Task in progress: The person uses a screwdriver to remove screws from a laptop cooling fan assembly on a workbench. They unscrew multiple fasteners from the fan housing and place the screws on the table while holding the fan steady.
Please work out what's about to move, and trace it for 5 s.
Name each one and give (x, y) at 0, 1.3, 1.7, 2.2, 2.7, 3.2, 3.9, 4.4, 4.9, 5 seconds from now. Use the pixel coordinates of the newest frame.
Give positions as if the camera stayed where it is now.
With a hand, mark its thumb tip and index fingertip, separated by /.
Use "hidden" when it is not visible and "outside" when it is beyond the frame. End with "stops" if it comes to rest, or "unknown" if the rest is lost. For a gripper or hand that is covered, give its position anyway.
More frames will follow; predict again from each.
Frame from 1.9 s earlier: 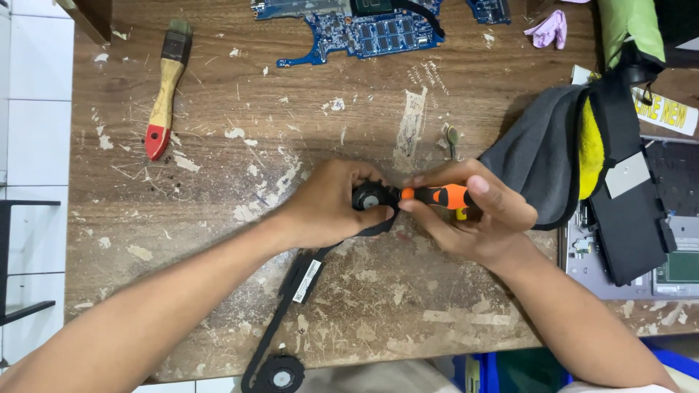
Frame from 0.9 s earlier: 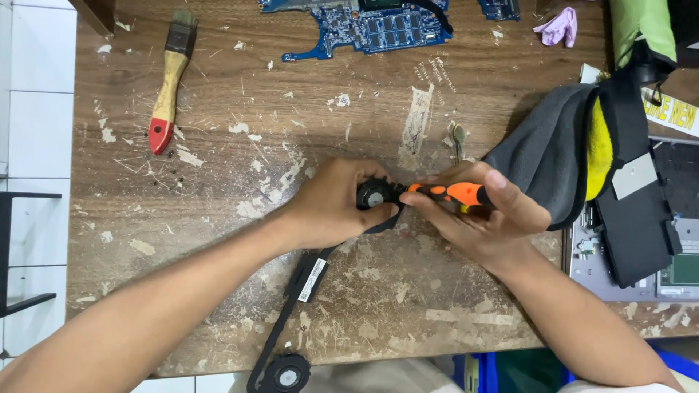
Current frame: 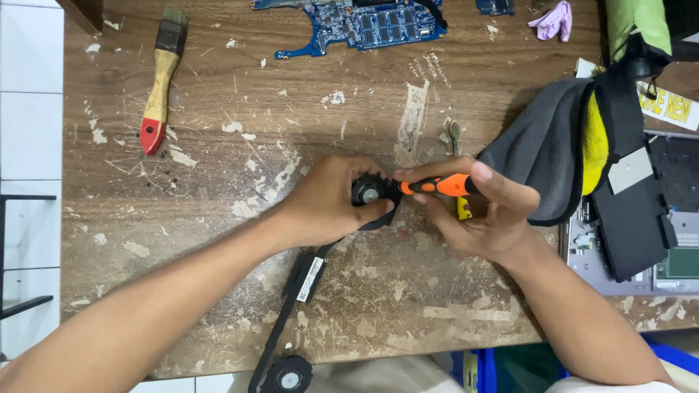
orange and black screwdriver: (440, 186) (438, 181) (434, 185) (435, 183) (432, 185) (436, 176) (435, 174) (435, 171) (432, 175) (431, 175)
left hand: (390, 206)/(393, 193) (394, 215)/(392, 204) (395, 217)/(391, 211) (395, 215)/(393, 200) (392, 216)/(391, 203) (392, 215)/(390, 205) stops
right hand: (415, 203)/(478, 159) (408, 198)/(477, 164) (413, 202)/(466, 168) (410, 198)/(468, 162) (408, 198)/(464, 164) (405, 197)/(470, 157) (406, 192)/(467, 145) (403, 195)/(468, 141) (405, 199)/(465, 149) (412, 197)/(463, 148)

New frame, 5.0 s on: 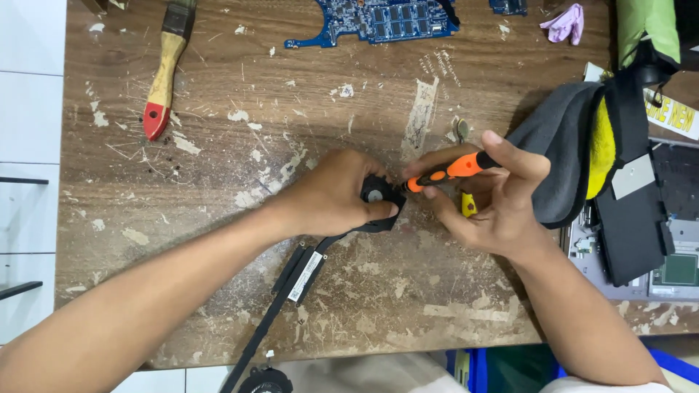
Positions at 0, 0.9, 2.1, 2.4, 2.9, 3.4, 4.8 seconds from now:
orange and black screwdriver: (448, 171) (450, 169) (479, 169) (480, 172) (475, 174) (476, 177) (469, 187)
left hand: (401, 211)/(400, 204) (401, 212)/(401, 188) (400, 214)/(402, 202) (396, 211)/(405, 199) (396, 211)/(408, 199) stops
right hand: (424, 193)/(486, 144) (422, 192)/(486, 142) (460, 165)/(526, 147) (457, 167)/(524, 150) (452, 171)/(517, 161) (451, 172)/(520, 163) (445, 184)/(510, 185)

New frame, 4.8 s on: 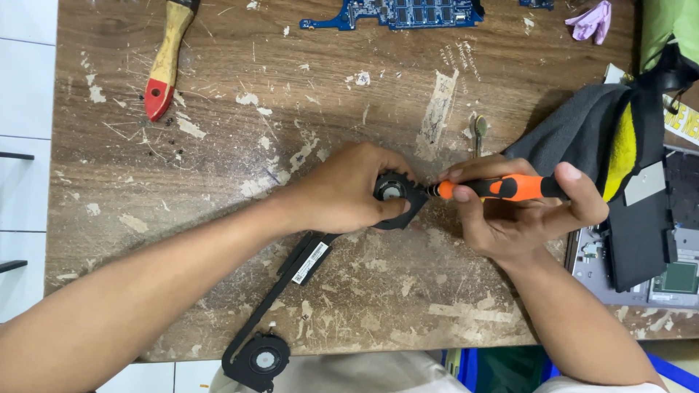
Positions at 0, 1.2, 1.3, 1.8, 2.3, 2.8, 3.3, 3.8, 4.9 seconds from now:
orange and black screwdriver: (494, 188) (464, 180) (463, 180) (465, 180) (472, 169) stops
black dual-fan laptop cooling assembly: (306, 260) (311, 269) (312, 271) (313, 272) (315, 275) stops
left hand: (409, 210)/(421, 195) (406, 207)/(424, 178) (406, 207)/(425, 179) (405, 207)/(421, 187) (408, 203)/(404, 179) (409, 202)/(408, 189) (409, 203)/(409, 190) (408, 204)/(408, 181) (409, 202)/(407, 193)
right hand: (465, 183)/(543, 189) (445, 196)/(505, 168) (441, 194)/(506, 164) (442, 193)/(513, 167) (436, 187)/(526, 145) (436, 187)/(525, 147) (431, 187)/(526, 146) (441, 170)/(537, 178) (429, 187)/(522, 149)

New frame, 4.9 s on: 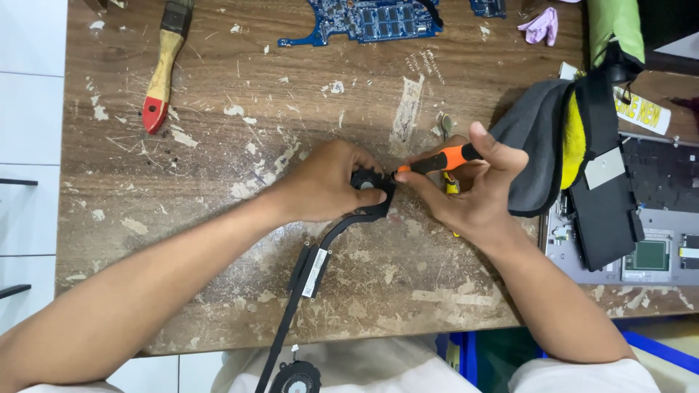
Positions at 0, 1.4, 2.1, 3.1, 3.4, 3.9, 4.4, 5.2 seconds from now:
orange and black screwdriver: (437, 162) (436, 158) (460, 146) (484, 125) (474, 135) (466, 150) (465, 141) (461, 134)
black dual-fan laptop cooling assembly: (309, 271) (309, 269) (305, 265) (318, 235) (313, 208) (303, 188) (311, 185) (314, 189)
left hand: (388, 197)/(386, 189) (387, 198)/(387, 178) (388, 198)/(391, 183) (383, 148)/(376, 128) (356, 112)/(338, 80) (341, 106)/(320, 49) (345, 124)/(341, 78) (400, 187)/(394, 180)
right hand: (404, 181)/(473, 139) (409, 181)/(470, 132) (428, 148)/(507, 120) (468, 116)/(533, 96) (459, 128)/(518, 104) (442, 142)/(508, 119) (450, 133)/(517, 109) (455, 128)/(526, 107)

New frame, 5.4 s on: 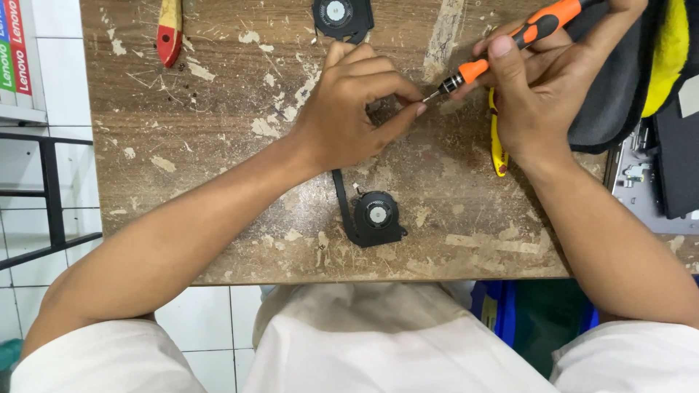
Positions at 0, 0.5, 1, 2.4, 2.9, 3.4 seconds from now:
orange and black screwdriver: (507, 44) (511, 48) (501, 69) hidden (471, 77) (473, 72)
black dual-fan laptop cooling assembly: (333, 122) (333, 122) (333, 122) (336, 128) (337, 109) (342, 104)
left hand: (424, 109)/(421, 107) (417, 109)/(413, 109) (416, 117)/(412, 114) (368, 229)/(403, 179) (363, 227)/(409, 183) (392, 235)/(434, 179)
right hand: (502, 39)/outside (487, 43)/outside (470, 74)/(563, 28) unknown

